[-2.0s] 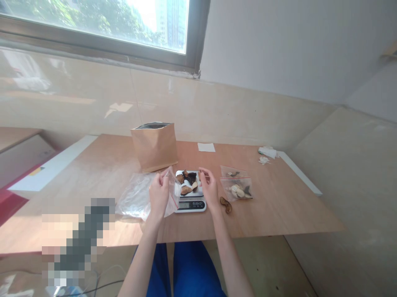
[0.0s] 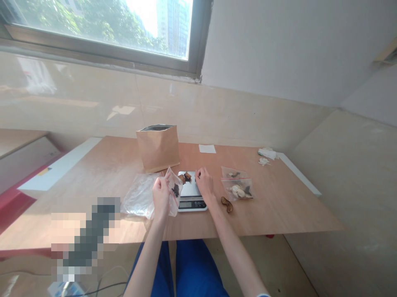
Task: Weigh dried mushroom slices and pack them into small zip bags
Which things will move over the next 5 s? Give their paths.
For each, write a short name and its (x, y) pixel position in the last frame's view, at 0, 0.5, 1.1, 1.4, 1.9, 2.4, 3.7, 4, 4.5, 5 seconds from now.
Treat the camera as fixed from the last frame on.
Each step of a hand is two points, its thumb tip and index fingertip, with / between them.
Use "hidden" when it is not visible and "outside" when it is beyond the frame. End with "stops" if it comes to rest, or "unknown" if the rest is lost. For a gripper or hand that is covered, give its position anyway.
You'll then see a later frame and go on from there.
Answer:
small clear zip bag with red seal: (173, 192) (179, 194) (173, 187) (172, 186) (178, 192) (180, 193) (193, 209) (196, 215) (193, 214) (193, 219)
portion of dried mushroom slices: (185, 178) (182, 179) (175, 190) (175, 189) (178, 190) (179, 192) (193, 212) (195, 217) (192, 217) (192, 223)
left hand: (167, 177)/(167, 184) (172, 177)/(172, 185) (162, 176)/(161, 182) (162, 178)/(161, 182) (170, 180)/(166, 187) (169, 182)/(166, 187) (174, 198)/(177, 199) (172, 200)/(181, 202) (167, 196)/(173, 202) (174, 209)/(175, 209)
right hand: (197, 172)/(197, 177) (184, 162)/(181, 170) (180, 179)/(181, 169) (185, 177)/(186, 175) (174, 170)/(174, 172) (175, 163)/(174, 164) (222, 192)/(216, 193) (227, 193)/(216, 196) (227, 197)/(216, 202) (216, 197)/(211, 200)

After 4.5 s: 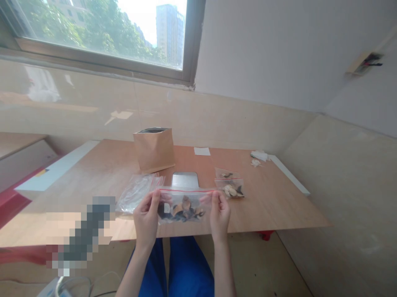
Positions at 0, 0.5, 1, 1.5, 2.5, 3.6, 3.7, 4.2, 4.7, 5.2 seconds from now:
small clear zip bag with red seal: (184, 207) (184, 213) (186, 211) (185, 213) (186, 213) (186, 217) (185, 217) (184, 214) (186, 215) (197, 216)
portion of dried mushroom slices: (183, 210) (184, 217) (185, 215) (185, 217) (186, 216) (186, 221) (185, 221) (184, 218) (185, 219) (197, 222)
left hand: (160, 191)/(166, 197) (166, 203)/(168, 203) (164, 196)/(165, 202) (170, 202)/(169, 199) (173, 202)/(173, 204) (182, 207)/(184, 209) (183, 206)/(184, 207) (181, 203)/(181, 203) (176, 197)/(178, 201) (180, 189)/(186, 209)
right hand: (215, 191)/(206, 197) (206, 192)/(202, 196) (210, 194)/(204, 201) (203, 196)/(198, 199) (200, 199)/(201, 207) (189, 206)/(188, 209) (189, 205)/(188, 209) (186, 202)/(185, 208) (196, 198)/(187, 206) (218, 194)/(204, 210)

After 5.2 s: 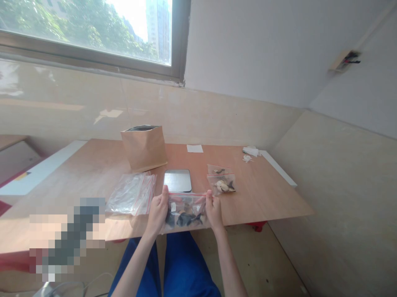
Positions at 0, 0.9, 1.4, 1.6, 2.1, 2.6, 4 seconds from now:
small clear zip bag with red seal: (185, 211) (231, 189) (228, 188) stops
brown kraft paper pouch: (144, 148) (144, 148) (147, 151) (147, 161) (153, 169) (152, 170) (153, 163)
portion of dried mushroom slices: (185, 217) (232, 194) (227, 192) stops
curled dried mushroom slice: (210, 198) (210, 198) (207, 191) (185, 171) hidden hidden hidden
left hand: (169, 186)/(176, 205) (147, 161)/(145, 156) (131, 135)/(129, 136) (137, 161)/(133, 158) (142, 181)/(145, 177) (142, 184)/(144, 178) (135, 166)/(136, 161)
right hand: (207, 189)/(194, 206) (221, 188)/(220, 182) (206, 197)/(200, 194) (186, 181)/(182, 176) (157, 187)/(147, 183) unknown

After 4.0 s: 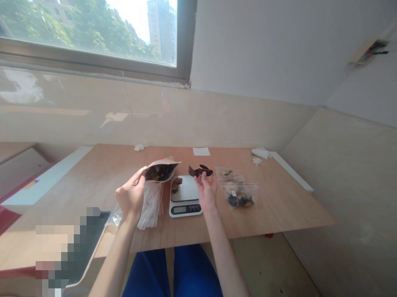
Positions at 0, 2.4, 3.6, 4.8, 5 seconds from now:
brown kraft paper pouch: (160, 171) (161, 173) (153, 152) stops
portion of dried mushroom slices: (200, 172) (183, 187) stops
left hand: (142, 175)/(143, 169) (148, 183)/(148, 178) (173, 193)/(175, 186) (145, 215)/(150, 214) (147, 214)/(151, 214)
right hand: (201, 173)/(205, 172) (153, 183)/(146, 185) (213, 198)/(209, 196) (209, 200)/(202, 196) (215, 204)/(210, 195)

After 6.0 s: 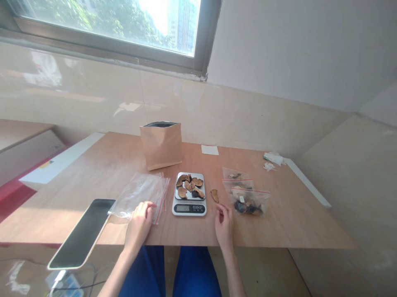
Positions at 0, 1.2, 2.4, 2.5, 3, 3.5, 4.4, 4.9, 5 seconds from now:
small clear zip bag with red seal: (142, 196) (142, 196) (153, 193) (157, 193) (167, 200) (168, 200) (158, 197) (161, 198) (162, 198)
left hand: (151, 208)/(155, 208) (151, 207)/(152, 204) (166, 211)/(163, 211) (170, 212)/(168, 214) (152, 202)/(153, 209) (158, 194)/(155, 205) (145, 196)/(140, 205) (149, 194)/(144, 205) (150, 193)/(144, 204)
right hand: (221, 209)/(216, 203) (219, 209)/(219, 202) (169, 209)/(165, 207) (172, 206)/(169, 209) (194, 200)/(194, 193) (199, 195)/(200, 193) (182, 188)/(186, 179) (190, 182)/(189, 183) (192, 180)/(190, 181)

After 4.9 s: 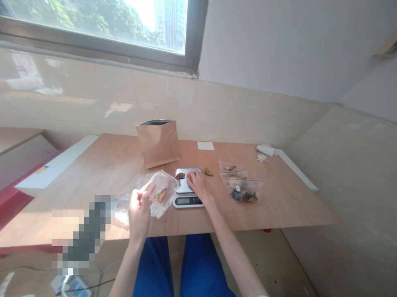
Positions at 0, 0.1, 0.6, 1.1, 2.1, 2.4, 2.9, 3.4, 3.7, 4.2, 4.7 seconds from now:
small clear zip bag with red seal: (161, 193) (162, 193) (168, 192) (165, 193) (163, 195) (168, 193) (171, 196) (173, 191) (182, 195) (185, 209) (187, 209)
portion of dried mushroom slices: (190, 177) (190, 177) (186, 174) (164, 194) (165, 191) (169, 190) (171, 194) (171, 190) (182, 198) (185, 217) (189, 216)
left hand: (150, 189)/(145, 200) (150, 189)/(146, 199) (156, 189)/(155, 194) (151, 189)/(151, 196) (152, 189)/(149, 198) (153, 189)/(150, 200) (159, 194)/(158, 201) (162, 205)/(167, 203) (162, 208)/(160, 197) (168, 201)/(171, 199) (168, 199)/(172, 200)
right hand: (188, 177)/(187, 178) (189, 175)/(188, 177) (187, 164)/(185, 166) (181, 170)/(175, 167) (186, 181)/(180, 171) (197, 186)/(195, 181) (192, 186)/(184, 186) (175, 216)/(183, 188) (198, 197)/(192, 189) (206, 198)/(195, 192) (218, 194)/(208, 193)

